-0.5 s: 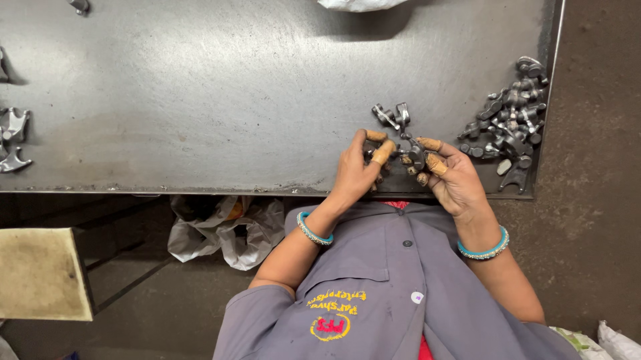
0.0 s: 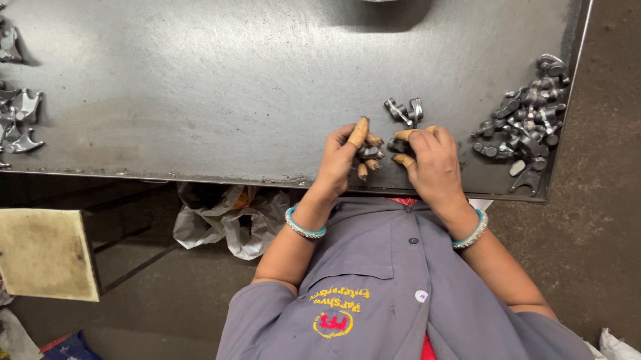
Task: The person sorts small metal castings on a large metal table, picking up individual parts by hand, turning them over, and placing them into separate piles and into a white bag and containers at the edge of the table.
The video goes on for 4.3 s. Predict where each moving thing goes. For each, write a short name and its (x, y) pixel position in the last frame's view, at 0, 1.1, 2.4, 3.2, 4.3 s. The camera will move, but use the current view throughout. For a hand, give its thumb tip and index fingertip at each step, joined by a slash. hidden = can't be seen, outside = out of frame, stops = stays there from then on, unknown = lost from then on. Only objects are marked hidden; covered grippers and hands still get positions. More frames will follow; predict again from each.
bunch of small metal castings: (369, 153) (370, 156) (379, 159) (378, 163) (406, 101)
small metal casting: (398, 111) (397, 109) (417, 117) (435, 150) hidden
left hand: (364, 124)/(375, 138) (360, 118)/(386, 137) (371, 127)/(390, 139) (374, 132)/(393, 139) (397, 62)/(419, 60)
right hand: (401, 155)/(403, 137) (393, 123)/(405, 104) (405, 126)/(428, 108) (446, 145)/(444, 133) (430, 148)/(441, 134)

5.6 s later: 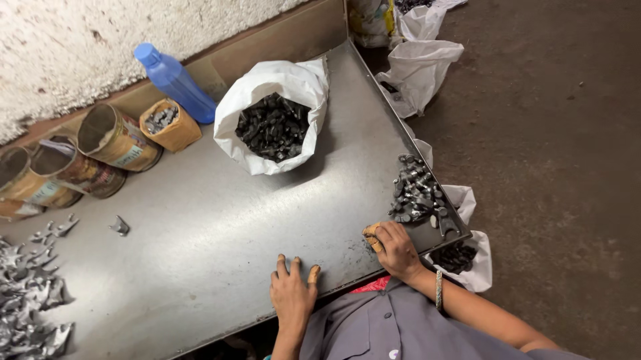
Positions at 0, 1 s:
left hand: (317, 269)/(296, 258) (348, 285)/(335, 252)

